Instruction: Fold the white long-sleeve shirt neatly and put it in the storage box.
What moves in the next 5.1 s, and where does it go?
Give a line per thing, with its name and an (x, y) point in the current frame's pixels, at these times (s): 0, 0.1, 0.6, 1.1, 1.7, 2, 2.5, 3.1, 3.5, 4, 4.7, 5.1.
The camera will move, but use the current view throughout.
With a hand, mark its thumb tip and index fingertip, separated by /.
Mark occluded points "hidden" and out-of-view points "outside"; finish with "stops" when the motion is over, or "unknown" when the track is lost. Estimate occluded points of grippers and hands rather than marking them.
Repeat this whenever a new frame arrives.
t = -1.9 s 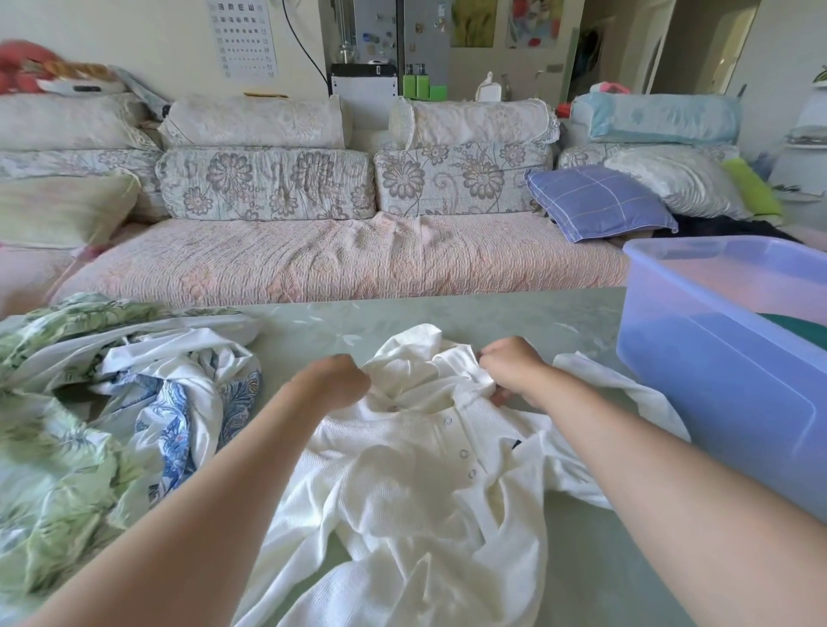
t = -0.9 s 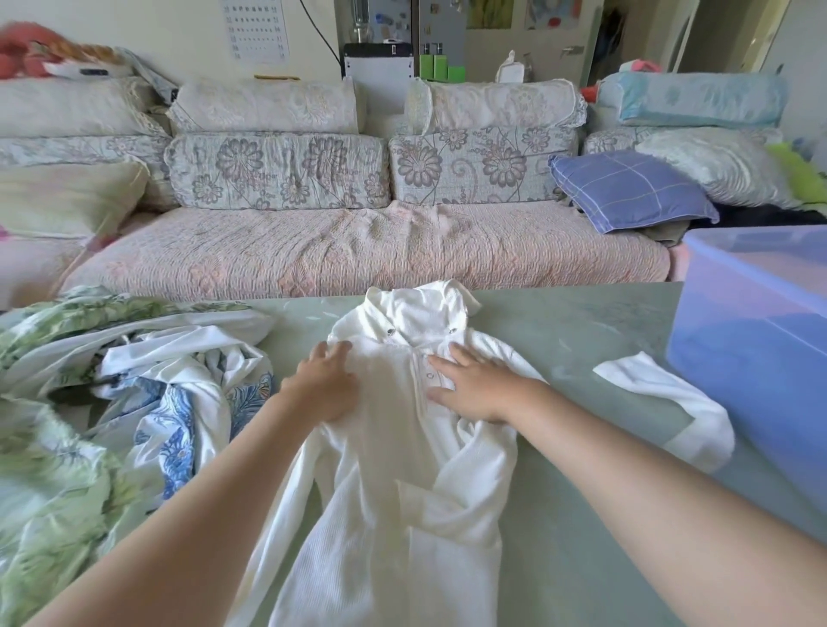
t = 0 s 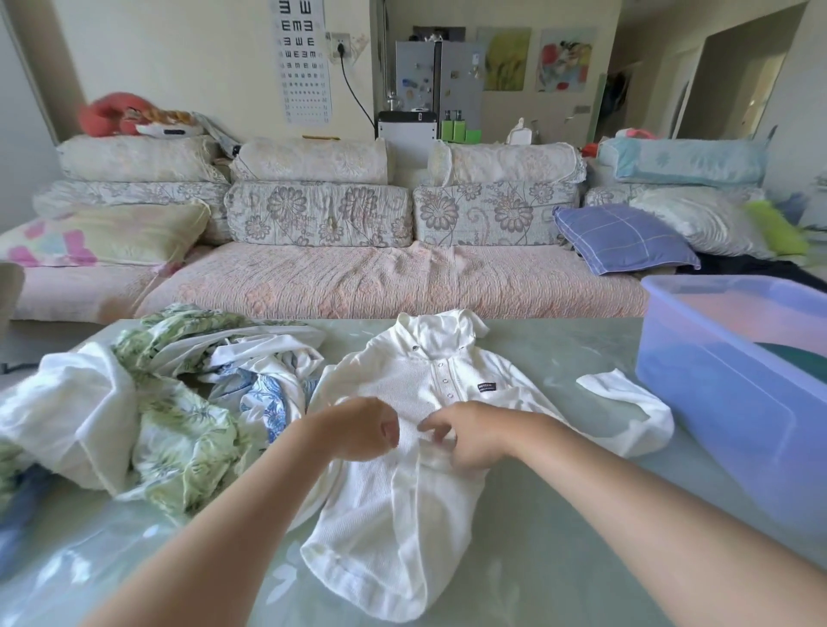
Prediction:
white long-sleeve hooded shirt: (407, 433) (411, 441) (442, 460) (446, 469) (439, 480) (449, 490) (448, 488) (475, 514) (459, 507) (451, 485) (450, 464) (448, 453)
left hand: (384, 437)/(392, 448) (394, 498)/(393, 485) (351, 527)/(396, 516) (346, 474)/(382, 483) (303, 563)/(353, 564) (301, 543)/(361, 587) (435, 561)/(452, 516) (437, 492)/(434, 437) (392, 442)/(369, 437) (410, 412)/(387, 382) (410, 361)/(405, 347) (406, 355)/(416, 341)
right hand: (447, 450)/(419, 425) (467, 474)/(433, 440) (575, 527)/(554, 539) (611, 588)/(549, 531) (600, 534)/(547, 532) (626, 529)/(591, 546) (590, 534)/(587, 541) (530, 481)/(505, 438) (503, 427)/(520, 421) (475, 406)/(492, 368) (467, 337)/(465, 325) (453, 327)/(446, 323)

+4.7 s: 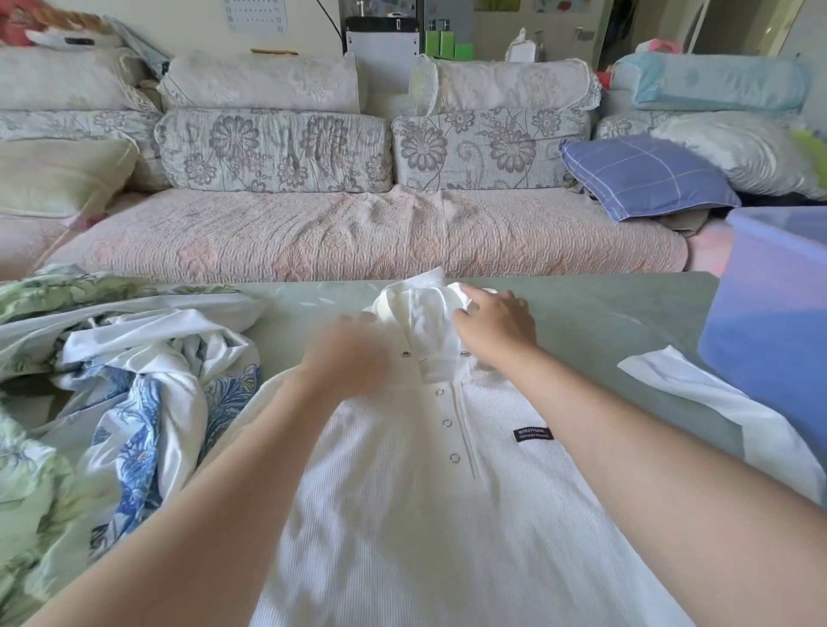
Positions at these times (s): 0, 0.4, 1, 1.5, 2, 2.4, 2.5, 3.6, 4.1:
white long-sleeve hooded shirt: (439, 491) (436, 482) (452, 526) (457, 554) (453, 575) (452, 625) outside outside outside
left hand: (380, 344)/(373, 323) (373, 338)/(388, 315) (380, 376)/(407, 336) (428, 397)/(422, 328) (419, 343)/(432, 305) (353, 460)/(354, 441) (303, 372)/(318, 350) (376, 444)/(386, 441) (400, 594)/(364, 564)
right hand: (463, 308)/(459, 289) (442, 294)/(431, 288) (489, 432)/(441, 446) (492, 396)/(504, 351) (447, 339)/(463, 276) (512, 404)/(512, 437) (528, 342)/(532, 341) (502, 504)/(491, 506) (481, 591)/(461, 577)

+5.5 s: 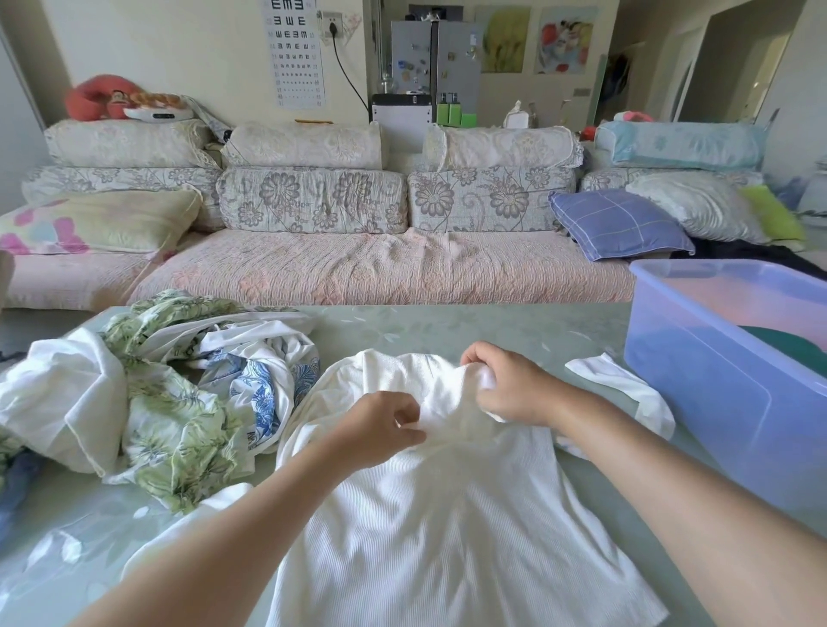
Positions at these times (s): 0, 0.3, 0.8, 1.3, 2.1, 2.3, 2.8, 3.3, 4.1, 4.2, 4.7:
white long-sleeve hooded shirt: (439, 485) (436, 484) (435, 493) (434, 476) (434, 461) (433, 463) (445, 458) (434, 455) (430, 450) (433, 452) (422, 454)
left hand: (421, 435)/(413, 427) (371, 362)/(384, 363) (375, 388)/(395, 391) (377, 353)/(381, 340) (390, 347)/(407, 328) (403, 377)/(396, 357) (405, 369)/(402, 348) (325, 383)/(321, 390) (317, 420)/(283, 409) (282, 419)/(278, 402) (218, 335)/(248, 332)
right hand: (484, 391)/(468, 375) (500, 368)/(497, 364) (460, 404)/(448, 393) (477, 366)/(471, 359) (475, 352)/(475, 336) (439, 375)/(444, 355) (438, 362)/(447, 342) (396, 397)/(391, 379) (323, 407)/(339, 389) (320, 414)/(331, 382) (331, 428)/(330, 377)

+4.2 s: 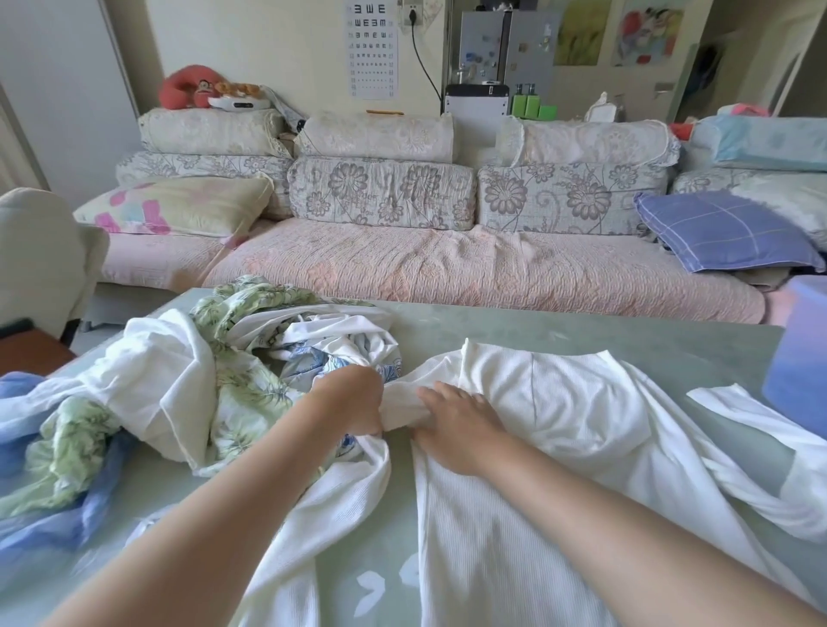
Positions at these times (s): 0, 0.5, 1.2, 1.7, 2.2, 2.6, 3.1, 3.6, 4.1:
white long-sleeve hooded shirt: (543, 485) (537, 488) (523, 489) (525, 494) (552, 502) (566, 503) (552, 491) (543, 485) (534, 481)
left hand: (373, 427)/(367, 406) (318, 329)/(349, 328) (369, 412)/(363, 416) (376, 413)/(387, 419) (375, 390)/(363, 406) (514, 362)/(529, 374) (489, 425)/(491, 398) (459, 432)/(449, 438) (459, 418)/(429, 390)
right hand: (412, 425)/(421, 389) (423, 442)/(420, 383) (427, 368)/(421, 374) (436, 381)/(421, 358) (442, 425)/(437, 433) (543, 368)/(531, 385) (565, 379)/(555, 379) (562, 401)/(567, 402) (437, 364)/(448, 376)

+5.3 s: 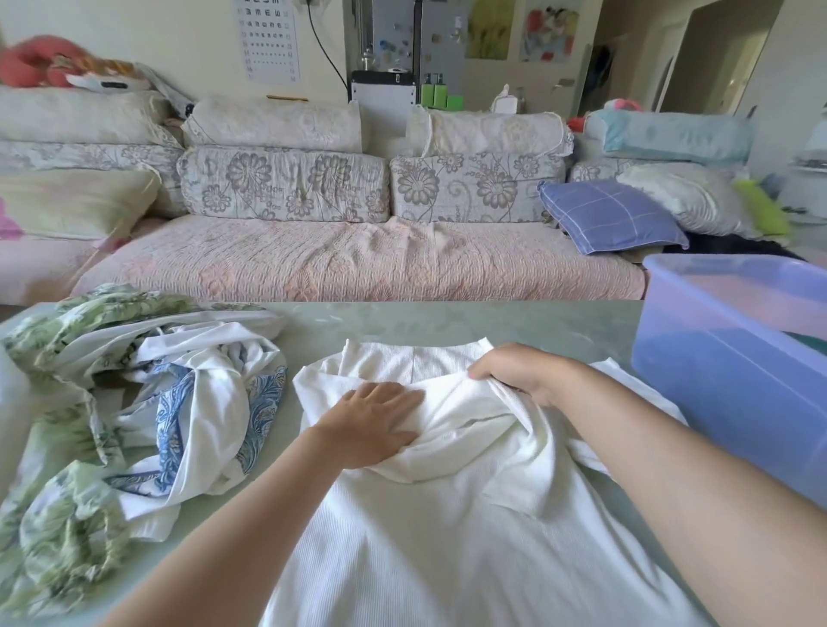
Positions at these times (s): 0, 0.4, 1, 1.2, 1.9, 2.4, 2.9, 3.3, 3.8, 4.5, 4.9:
white long-sleeve hooded shirt: (446, 485) (455, 488) (464, 480) (467, 478) (465, 477) (469, 478) (473, 485) (464, 488) (455, 487) (463, 492) (464, 492)
left hand: (416, 429)/(422, 386) (432, 407)/(428, 371) (450, 404)/(490, 358) (457, 416)/(499, 358) (499, 420)/(505, 388) (511, 419)/(534, 409) (520, 402)/(526, 392) (450, 377)/(431, 376) (402, 391)/(423, 364) (526, 411)/(546, 385) (558, 470)/(568, 416)
right hand: (475, 385)/(473, 386) (501, 370)/(490, 342) (575, 344)/(570, 366) (592, 332)/(603, 348) (564, 420)/(539, 389) (647, 413)/(614, 405) (622, 400)/(608, 380) (475, 395)/(469, 342) (489, 411)/(480, 380) (592, 433)/(567, 403) (678, 435)/(649, 414)

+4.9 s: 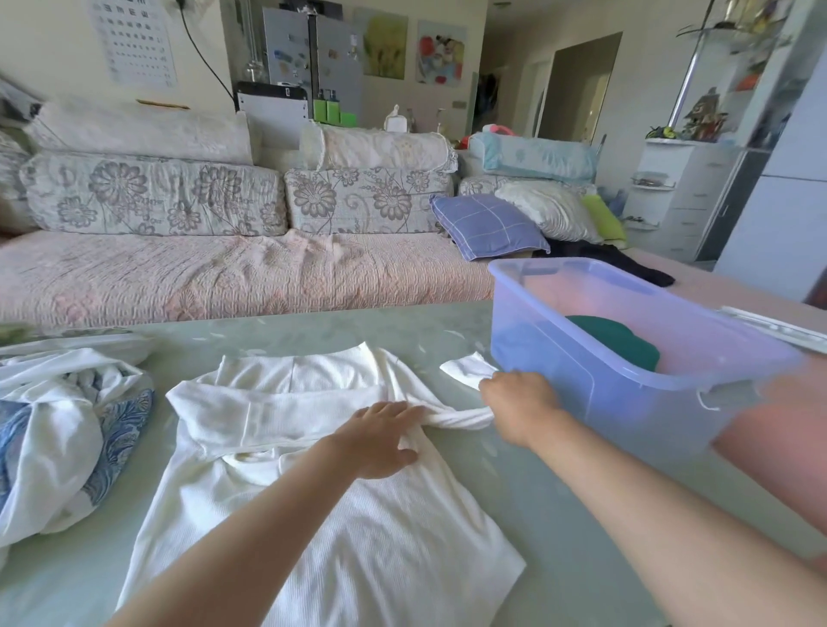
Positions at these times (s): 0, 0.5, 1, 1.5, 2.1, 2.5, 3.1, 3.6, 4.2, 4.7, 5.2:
white long-sleeve hooded shirt: (336, 485) (337, 482) (336, 479) (328, 481) (335, 474) (334, 470) (345, 462) (349, 464) (318, 473) (321, 478) (325, 481)
left hand: (416, 450)/(426, 403) (344, 333)/(341, 311) (315, 402)/(329, 388) (221, 403)/(219, 375) (325, 371)/(333, 381) (311, 382)/(331, 366) (375, 336)/(373, 342) (365, 334)/(372, 335) (261, 401)/(256, 411) (208, 327)/(208, 348) (134, 424)/(128, 424)
right hand: (508, 406)/(489, 392) (382, 371)/(369, 378) (386, 384)/(361, 388) (404, 393)/(383, 365) (399, 357)/(402, 364) (409, 371)/(398, 370) (406, 416)/(429, 413) (420, 410)/(404, 397) (352, 395)/(329, 376) (355, 355)/(348, 363) (349, 378)/(333, 355)

